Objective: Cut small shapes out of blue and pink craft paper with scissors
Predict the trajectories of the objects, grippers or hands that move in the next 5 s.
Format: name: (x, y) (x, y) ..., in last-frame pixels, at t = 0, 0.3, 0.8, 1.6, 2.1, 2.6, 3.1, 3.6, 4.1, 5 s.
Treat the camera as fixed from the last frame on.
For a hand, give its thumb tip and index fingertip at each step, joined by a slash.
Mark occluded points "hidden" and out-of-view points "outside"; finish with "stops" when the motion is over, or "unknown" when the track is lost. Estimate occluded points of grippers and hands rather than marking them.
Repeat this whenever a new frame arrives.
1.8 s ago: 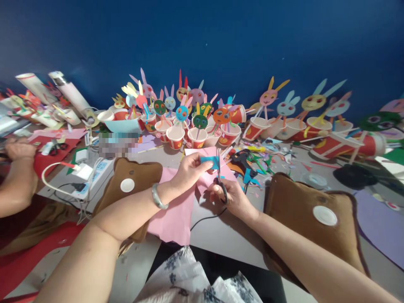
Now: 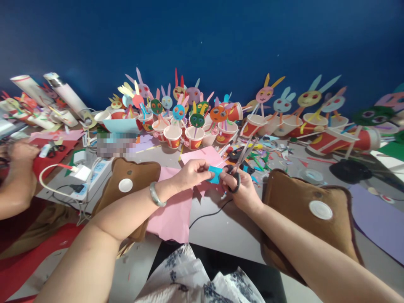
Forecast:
small blue paper piece: (215, 174) (215, 174) (213, 169) (206, 160) stops
black-handled scissors: (236, 170) (237, 171) (237, 169) (217, 178) stops
left hand: (215, 174)/(208, 174) (214, 173)/(211, 174) (220, 170)/(215, 173) (209, 162)/(206, 167) stops
right hand: (219, 172)/(222, 179) (219, 174)/(222, 179) (219, 173)/(221, 178) (207, 185)/(209, 190) (207, 186)/(209, 192) (207, 186)/(210, 192) (207, 186)/(210, 193) (207, 186)/(209, 193) (207, 185)/(210, 193) (205, 185)/(213, 196)

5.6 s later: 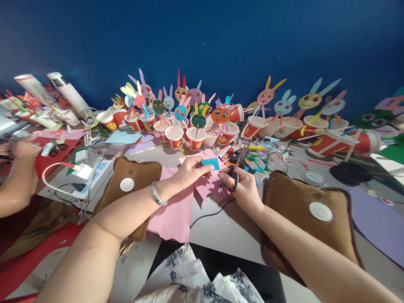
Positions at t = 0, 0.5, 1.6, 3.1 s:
small blue paper piece: (210, 164) (217, 169) (216, 171) (224, 179)
black-handled scissors: (235, 169) (235, 169) (238, 167) (215, 168)
left hand: (215, 166)/(210, 171) (216, 171)/(211, 172) (217, 169)/(212, 174) (225, 179)/(220, 177)

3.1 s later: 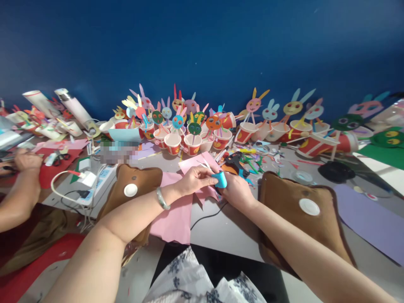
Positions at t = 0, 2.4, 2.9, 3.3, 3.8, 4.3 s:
small blue paper piece: (220, 180) hidden (207, 174) (207, 173) (207, 173) hidden
black-handled scissors: (211, 172) (211, 184) stops
black and silver pen: hidden (89, 161) (111, 167) (171, 157) (211, 170) (212, 177)
right hand: (215, 182)/(217, 183) (117, 184)/(128, 145) (122, 174)/(119, 168) (178, 166)/(176, 162) (219, 182)/(216, 175) (221, 189)/(219, 181)

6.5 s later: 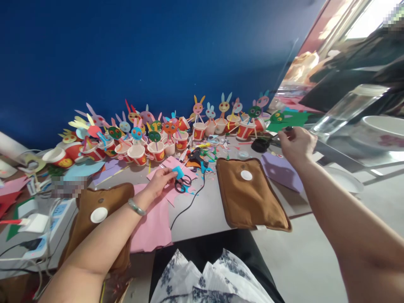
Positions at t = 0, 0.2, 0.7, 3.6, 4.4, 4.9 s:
small blue paper piece: (178, 173) (178, 173) (179, 173) hidden (170, 170) (175, 165)
black-handled scissors: (181, 182) (181, 182) (181, 182) hidden (180, 178) (194, 158)
left hand: (180, 172)/(174, 176) (179, 172)/(175, 177) (180, 172)/(176, 177) (157, 166)/(165, 181) (168, 170)/(168, 169) (175, 164)/(174, 168)
right hand: (280, 134)/(282, 136) (275, 134)/(278, 136) (271, 135)/(277, 137) (129, 176)/(127, 174) (178, 177)/(179, 184) (183, 163)/(188, 166)

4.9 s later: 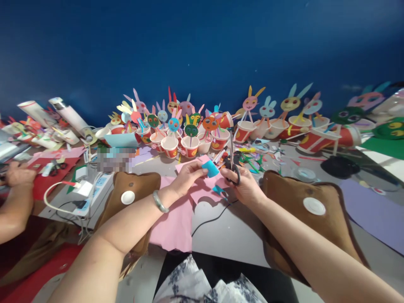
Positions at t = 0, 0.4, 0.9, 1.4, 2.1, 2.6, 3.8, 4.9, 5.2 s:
small blue paper piece: (210, 169) (212, 171) (212, 171) (200, 159) (195, 153) (196, 154) (201, 161) (204, 164) (204, 164)
black-handled scissors: (232, 164) (233, 165) (230, 167) (225, 174) (220, 180) stops
left hand: (210, 168)/(207, 171) (212, 172)/(211, 174) (215, 175)/(209, 177) (200, 160)/(198, 163) (192, 154)/(196, 158) (196, 157)/(196, 160) (206, 163)/(203, 167) (209, 167)/(205, 168) (208, 167)/(205, 167)
right hand: (220, 168)/(225, 173) (218, 169)/(221, 173) (216, 172)/(219, 177) (225, 179)/(224, 185) (228, 187)/(222, 199) (227, 189)/(222, 200) (224, 185)/(219, 199) (228, 179)/(225, 197) (229, 177)/(227, 196)

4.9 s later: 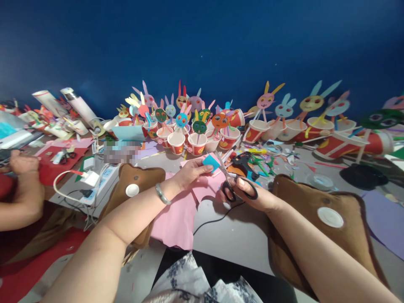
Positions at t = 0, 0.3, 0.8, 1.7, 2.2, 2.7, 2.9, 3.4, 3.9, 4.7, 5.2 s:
small blue paper piece: (211, 163) (211, 163) (211, 162) (199, 154) (208, 160) (206, 160) (208, 162) (217, 173) (219, 179) (223, 181) (218, 181)
black-handled scissors: (232, 180) (232, 180) (232, 181) (230, 175) (222, 188) (220, 194) (221, 199) stops
left hand: (217, 166)/(212, 167) (216, 166)/(212, 166) (215, 165)/(212, 165) (205, 156)/(201, 159) (210, 163)/(206, 165) (209, 162)/(206, 166) (212, 164)/(209, 168) (223, 178)/(218, 180) (223, 179)/(214, 181) (223, 180)/(219, 185) (218, 178)/(219, 185)
right hand: (236, 180)/(231, 199) (238, 178)/(234, 198) (238, 179)/(238, 196) (230, 180)/(238, 184) (228, 193)/(231, 188) (224, 190)/(222, 181) (222, 176)/(223, 166) (221, 176)/(223, 179) (222, 180)/(224, 183) (223, 180)/(221, 178) (224, 181)/(219, 181)

